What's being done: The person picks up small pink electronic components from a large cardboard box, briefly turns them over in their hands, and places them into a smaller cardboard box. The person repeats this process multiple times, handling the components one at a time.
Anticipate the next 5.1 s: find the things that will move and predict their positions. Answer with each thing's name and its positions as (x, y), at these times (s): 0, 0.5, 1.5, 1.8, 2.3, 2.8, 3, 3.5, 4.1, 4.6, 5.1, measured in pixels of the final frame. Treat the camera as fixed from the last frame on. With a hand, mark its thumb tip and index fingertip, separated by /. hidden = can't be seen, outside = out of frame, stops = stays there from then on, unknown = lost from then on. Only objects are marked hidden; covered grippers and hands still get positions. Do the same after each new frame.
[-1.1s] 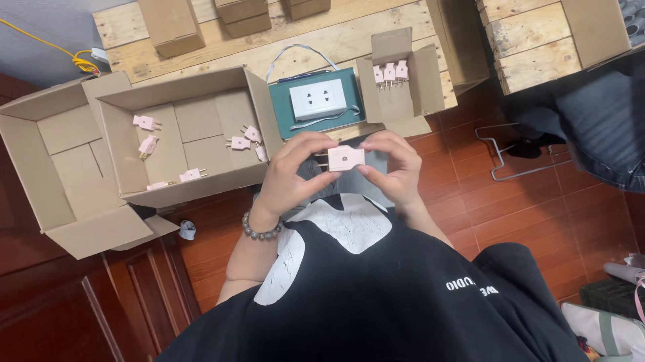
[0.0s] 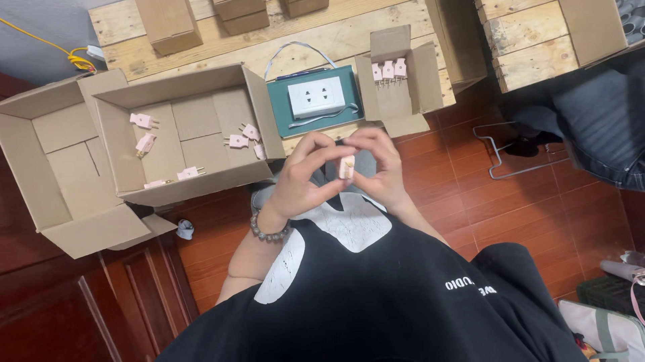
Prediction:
pink two-prong electrical plug: (347, 167) (346, 166) (349, 158) (354, 154) (357, 161) (348, 163) (349, 161) (347, 162) (341, 173) (347, 172) (340, 166)
left hand: (349, 177)/(352, 150) (347, 175)/(350, 145) (343, 169)/(346, 160) (343, 166)/(348, 161) (343, 165)/(345, 141) (340, 164)/(345, 145) (338, 171)/(334, 147) (336, 173)/(333, 154) (341, 171)/(343, 156) (342, 178)/(349, 158) (330, 173)/(324, 147)
right hand: (338, 170)/(343, 143) (343, 169)/(353, 147) (349, 162)/(359, 149) (349, 168)/(364, 145) (364, 177)/(368, 145) (355, 180)/(360, 151) (359, 176)/(361, 146) (357, 175)/(358, 147) (341, 187)/(346, 168) (340, 185)/(356, 162) (347, 180)/(359, 157)

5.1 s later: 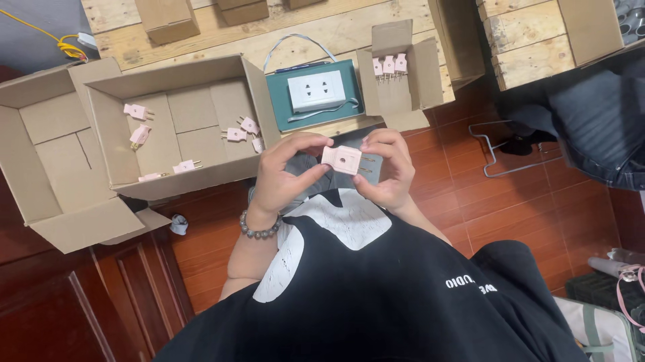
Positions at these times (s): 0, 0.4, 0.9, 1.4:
left hand: (334, 167)/(329, 141) (336, 179)/(326, 157) (343, 169)/(341, 152) (345, 160)/(347, 143)

